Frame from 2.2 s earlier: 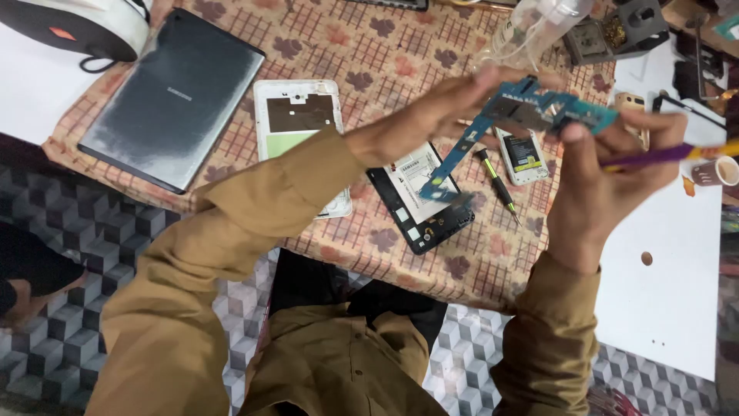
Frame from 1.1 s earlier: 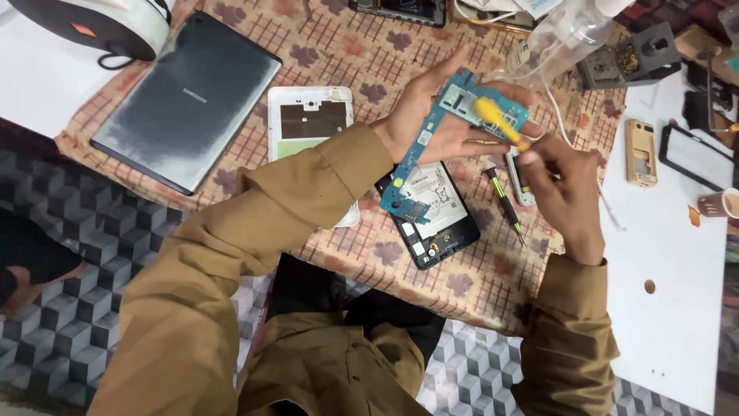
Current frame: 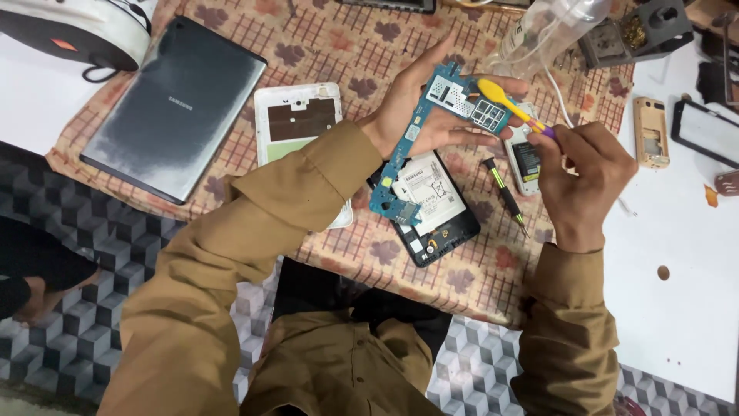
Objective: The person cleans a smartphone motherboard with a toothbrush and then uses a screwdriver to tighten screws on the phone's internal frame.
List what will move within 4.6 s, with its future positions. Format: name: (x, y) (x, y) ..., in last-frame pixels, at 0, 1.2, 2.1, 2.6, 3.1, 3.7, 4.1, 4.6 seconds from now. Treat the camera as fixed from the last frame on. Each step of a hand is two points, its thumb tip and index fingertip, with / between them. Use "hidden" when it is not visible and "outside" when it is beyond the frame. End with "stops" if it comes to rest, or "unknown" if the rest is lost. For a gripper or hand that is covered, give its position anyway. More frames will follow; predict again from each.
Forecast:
blue L-shaped motherboard: (434, 102) (435, 119) (417, 89) (418, 87) (421, 88) (423, 86) (426, 85) (419, 83)
yellow and purple toothbrush: (533, 122) (492, 123) (516, 122) (531, 120) (503, 122) (479, 114) (464, 118) (445, 151)
left hand: (445, 36)/(522, 92) (447, 55)/(517, 112) (422, 33)/(497, 55) (426, 29)/(503, 54) (431, 29)/(507, 57) (420, 27)/(501, 67) (416, 24)/(499, 75) (416, 32)/(490, 48)
right hand: (532, 128)/(552, 129) (498, 134)/(515, 138) (516, 132)/(529, 135) (527, 127)/(544, 134) (502, 130)/(516, 129) (480, 126)/(495, 121) (467, 129)/(480, 122) (447, 165)/(453, 175)

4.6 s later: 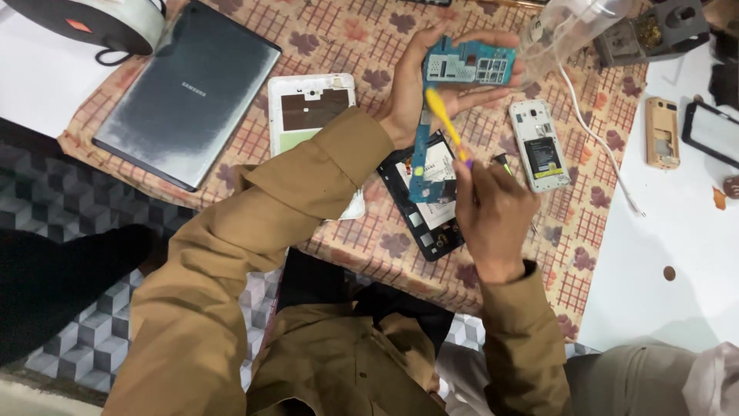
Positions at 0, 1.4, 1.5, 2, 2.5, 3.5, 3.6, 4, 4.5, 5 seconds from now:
blue L-shaped motherboard: (436, 79) (416, 63) (413, 59) (428, 64) (443, 40) (437, 48) (435, 44) (433, 38) (445, 49) (492, 65)
yellow and purple toothbrush: (460, 148) (441, 202) (440, 215) (502, 173) (526, 149) (454, 175) (455, 181) (470, 199) (458, 183) (473, 154)
left hand: (437, 26)/(510, 45) (408, 1)/(481, 13) outside (410, 9)/(498, 14) (462, 43)/(514, 40) (454, 42)/(506, 36) (451, 38)/(500, 32) (449, 28)/(501, 24) (461, 47)/(511, 46) (470, 60)/(529, 83)
right hand: (461, 162)/(467, 172) (438, 213)/(443, 228) (437, 225)/(445, 238) (450, 194)/(457, 193) (477, 157)/(504, 134) (451, 194)/(462, 167) (452, 199)/(462, 174) (469, 209)/(480, 191) (456, 199)/(465, 172) (473, 172)/(482, 146)

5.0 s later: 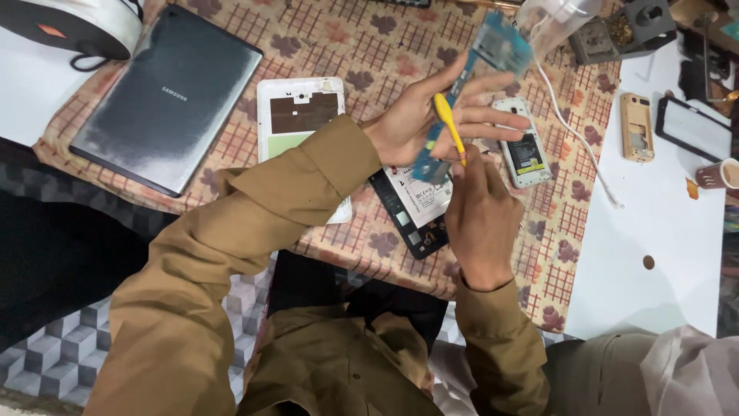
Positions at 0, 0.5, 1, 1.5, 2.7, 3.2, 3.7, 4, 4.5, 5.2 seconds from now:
blue L-shaped motherboard: (476, 65) (493, 88) (499, 108) (506, 117) (443, 96) (442, 95) (439, 91) (437, 84) (435, 80) (443, 98)
yellow and purple toothbrush: (461, 153) (515, 132) (535, 135) (556, 151) (521, 138) (494, 128) (506, 128) (536, 144) (510, 151) (491, 135)
left hand: (454, 60)/(514, 81) (471, 74)/(509, 130) (480, 83)/(513, 153) (494, 106)/(512, 169) (456, 51)/(515, 81) (454, 47)/(513, 79) (451, 40)/(510, 74) (447, 28)/(507, 60) (438, 31)/(494, 56) (447, 49)/(506, 72)
right hand: (461, 171)/(469, 145) (519, 141)/(525, 144) (536, 144)/(529, 156) (560, 156)/(557, 158) (510, 140)/(539, 151) (489, 137)/(515, 146) (503, 139)/(527, 149) (532, 146)/(555, 168) (505, 158)/(524, 174) (485, 147)/(499, 163)

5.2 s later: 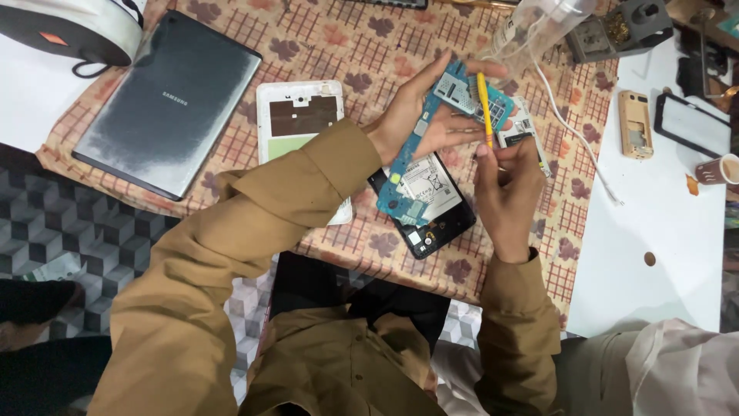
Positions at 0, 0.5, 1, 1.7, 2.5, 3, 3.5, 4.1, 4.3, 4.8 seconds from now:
blue L-shaped motherboard: (440, 99) (440, 101) (433, 96) (422, 89) (404, 66) (416, 74) (442, 80) (463, 95) (470, 99) (474, 118)
yellow and purple toothbrush: (488, 135) (500, 143) (504, 142) (445, 148) (445, 236) (473, 220) (466, 236) (434, 223) (408, 226) (503, 141)
left hand: (444, 50)/(503, 72) (452, 56)/(512, 79) (439, 43)/(503, 69) (423, 36)/(480, 69) (389, 13)/(443, 28) (408, 22)/(461, 16) (431, 37)/(462, 17) (393, 19)/(467, 23) (423, 40)/(481, 32) (427, 38)/(504, 78)
right hand: (483, 148)/(497, 164) (494, 156)/(512, 166) (496, 148)/(520, 161) (438, 159)/(458, 174) (441, 243)/(454, 256) (440, 230)/(446, 210) (463, 225)/(467, 216) (439, 226)/(447, 228) (417, 229)/(427, 228) (513, 153)/(510, 136)

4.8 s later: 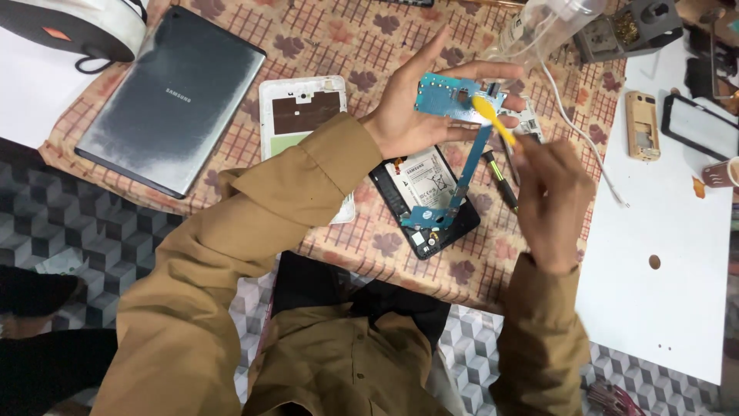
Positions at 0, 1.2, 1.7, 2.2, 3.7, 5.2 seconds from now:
yellow and purple toothbrush: (512, 141) (496, 132) (473, 115) (490, 119) (500, 146) (443, 238)
left hand: (436, 34)/(515, 76) (444, 36)/(515, 79) (444, 32)/(521, 75) (437, 32)/(514, 75) (444, 95)/(513, 73) (436, 87)/(506, 72)
right hand: (521, 153)/(518, 137) (505, 142)/(504, 136) (486, 125)/(487, 122) (496, 126)/(498, 119) (498, 162)/(503, 156) (459, 258)/(445, 238)

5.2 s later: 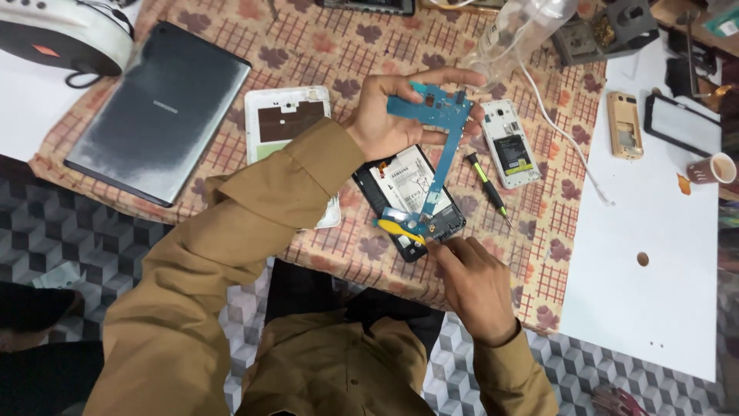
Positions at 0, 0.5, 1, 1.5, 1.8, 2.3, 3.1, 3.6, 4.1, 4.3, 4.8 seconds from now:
blue L-shaped motherboard: (454, 122) (456, 124) (454, 121) (451, 123) (450, 122) (453, 125) (450, 122) (451, 117) (460, 97) (462, 88) (526, 142)
yellow and purple toothbrush: (430, 243) (457, 244) (462, 244) (437, 242) (481, 242) (460, 236) (482, 238) (468, 231) (495, 218) (505, 213) (551, 255)
left hand: (413, 96)/(481, 80) (413, 97)/(485, 83) (410, 96)/(481, 80) (414, 97)/(478, 87) (415, 100)/(477, 91) (418, 100)/(469, 102) (413, 98)/(451, 109) (408, 92)/(446, 102) (401, 78)/(420, 90) (405, 68)/(430, 76) (420, 59)/(437, 31)
right hand: (446, 261)/(431, 242) (468, 252)/(458, 246) (462, 250)/(458, 243) (440, 257)/(433, 241) (490, 248)/(481, 243) (469, 245)/(459, 236) (485, 242)/(480, 237) (477, 238)/(468, 231) (463, 217)/(474, 193) (460, 213)/(469, 230) (561, 223)/(559, 220)

